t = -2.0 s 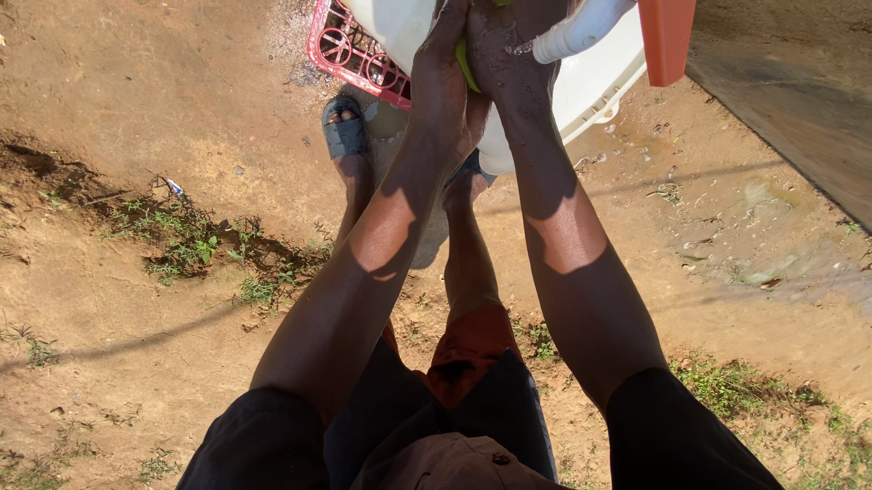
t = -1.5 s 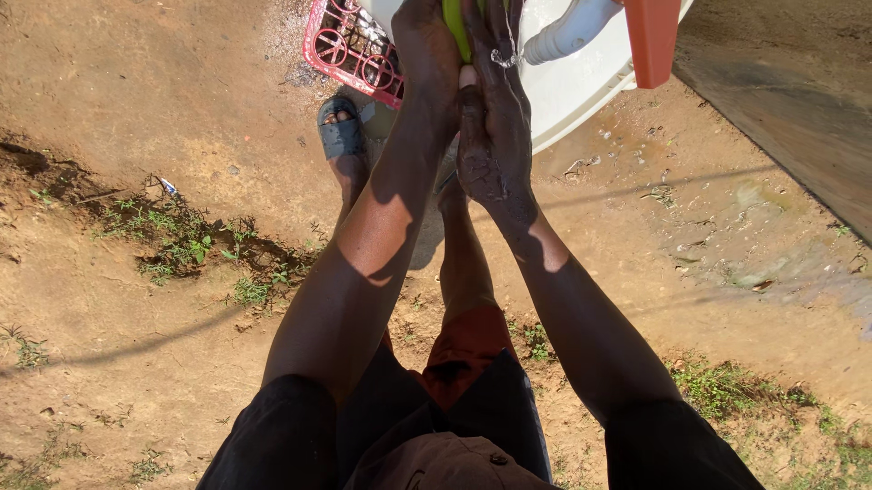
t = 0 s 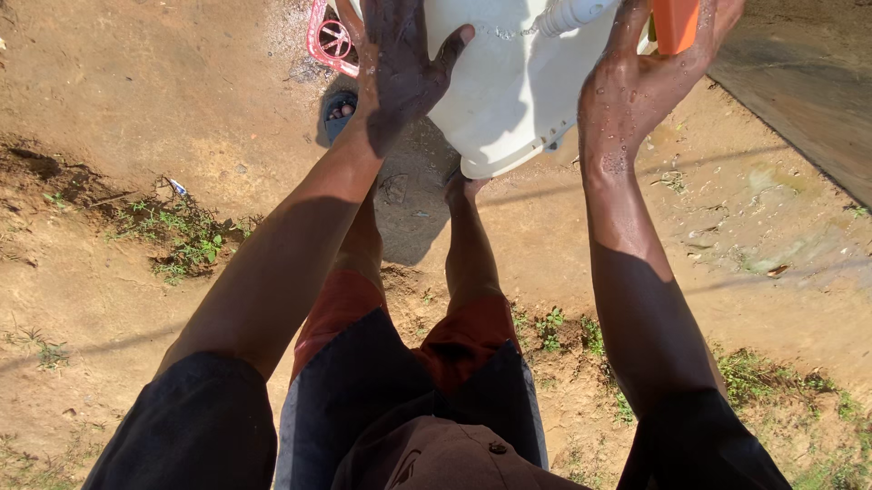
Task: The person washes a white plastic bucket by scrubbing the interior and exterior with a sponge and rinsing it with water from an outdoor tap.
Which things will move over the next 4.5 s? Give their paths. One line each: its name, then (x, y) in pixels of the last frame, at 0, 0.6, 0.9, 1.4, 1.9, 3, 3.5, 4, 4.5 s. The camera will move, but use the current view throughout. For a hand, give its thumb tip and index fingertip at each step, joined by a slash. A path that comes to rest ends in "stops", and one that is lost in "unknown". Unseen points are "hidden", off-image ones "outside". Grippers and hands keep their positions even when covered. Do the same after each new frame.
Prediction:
green scrub brush: hidden (597, 16) (545, 8) (521, 16) (523, 33) (511, 63) (493, 73) stops
white plastic bucket: (507, 68) (497, 66) (488, 59) (491, 56) (496, 75) (472, 114) stops
left hand: (461, 26)/outside (488, 57)/outside (481, 63)/outside (484, 77)/outside (491, 74)/outside (517, 15)/(518, 27) (500, 35)/(511, 33) (497, 57)/(517, 30) (492, 13)/(516, 27)
right hand: (623, 5)/outside (576, 27)/outside (565, 38)/outside (535, 25)/outside (533, 20)/(511, 6) (544, 49)/(510, 21) (502, 67)/(487, 44) (487, 84)/(485, 44) (500, 69)/(486, 37)

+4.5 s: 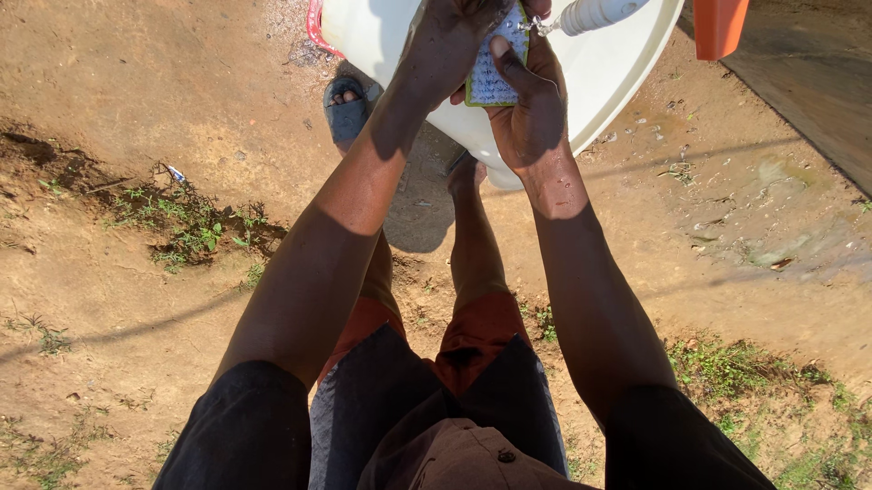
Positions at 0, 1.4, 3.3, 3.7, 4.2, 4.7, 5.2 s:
green scrub brush: (496, 60) (559, 39) hidden hidden hidden hidden hidden
white plastic bucket: (470, 102) (470, 102) (202, 250) (365, 102) (507, 28) (570, 8) (574, 19)
left hand: outside/(520, 2) outside (216, 232)/(173, 220) (366, 83)/(354, 56) outside outside (553, 7)/outside
right hand: (502, 48)/(487, 14) (551, 57)/(568, 3) outside (474, 161)/(477, 139) (496, 60)/(537, 9) outside (624, 76)/(607, 69)

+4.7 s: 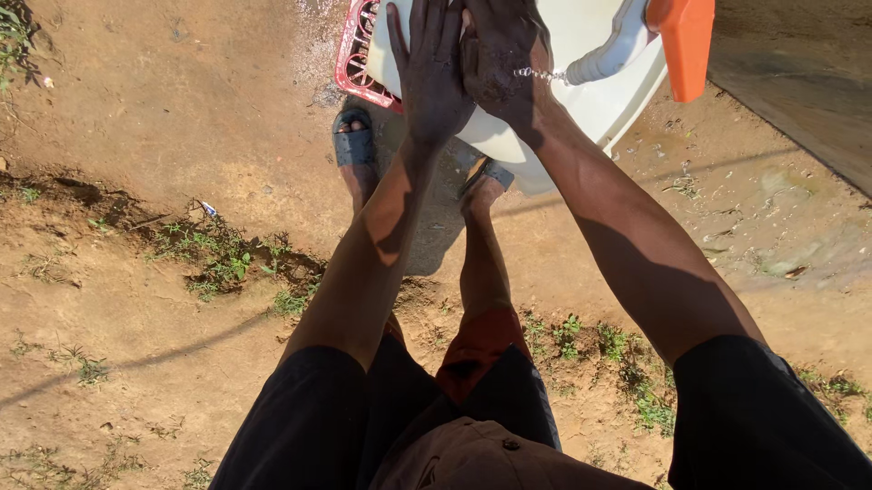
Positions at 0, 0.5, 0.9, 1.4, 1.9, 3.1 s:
white plastic bucket: (531, 68) (530, 76) (486, 103) (490, 95) (483, 92) (472, 76)
left hand: (475, 38)/outside (530, 47)/outside (493, 54)/outside (476, 52)/outside (472, 52)/(469, 7) (414, 35)/outside
right hand: (477, 27)/outside (603, 106)/(589, 98) (567, 144)/(565, 120) (569, 138)/(563, 118) (533, 144)/(568, 117) (433, 30)/outside

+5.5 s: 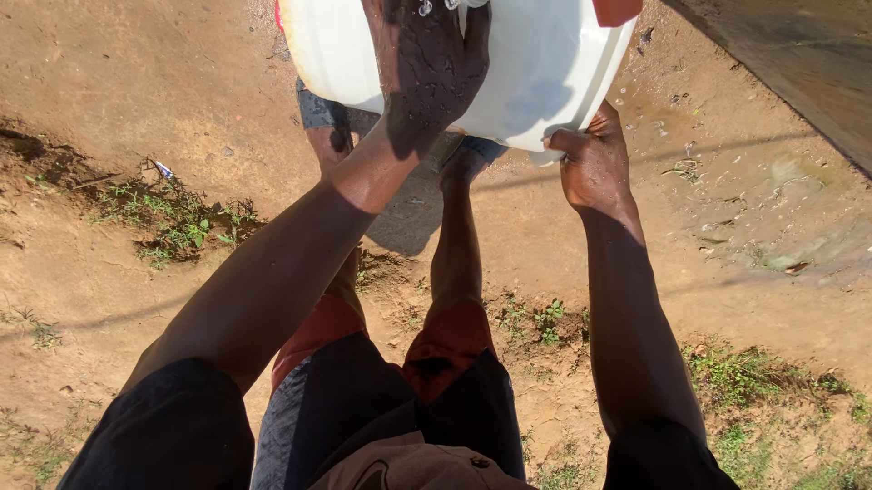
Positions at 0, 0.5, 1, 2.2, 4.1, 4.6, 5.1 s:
white plastic bucket: (456, 48) (426, 65) (407, 72) (348, 37) (348, 37) (353, 59) (443, 65)
left hand: (487, 1)/outside (523, 58)/(519, 7) outside (484, 39)/outside unknown
right hand: (556, 144)/(562, 108) (545, 121)/(551, 91) (498, 184)/(504, 142) (460, 147)/(456, 118) (472, 97)/(480, 21) (467, 165)/(476, 105) (523, 171)/(548, 129)

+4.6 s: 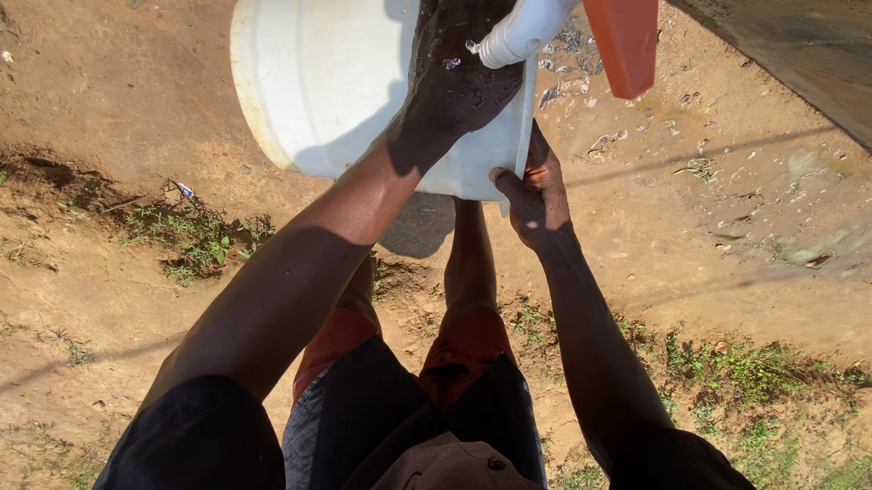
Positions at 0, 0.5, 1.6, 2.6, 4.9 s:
white plastic bucket: (381, 84) (466, 81) (375, 63) (416, 65) (419, 72)
right hand: (497, 180)/(503, 121) (551, 181)/(574, 138) (488, 148)/(505, 64) (485, 192)/(501, 139) (507, 157)/(509, 114)

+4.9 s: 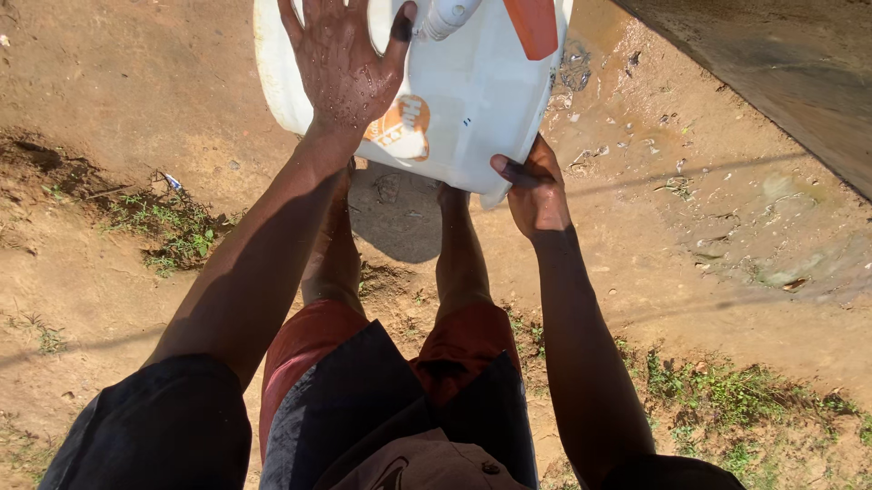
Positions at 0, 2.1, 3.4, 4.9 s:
white plastic bucket: (416, 75) (469, 69) (374, 58) (419, 81)
right hand: (497, 161)/(500, 120) (530, 188)/(544, 162) (476, 154)/(471, 123) (521, 177)/(519, 145)

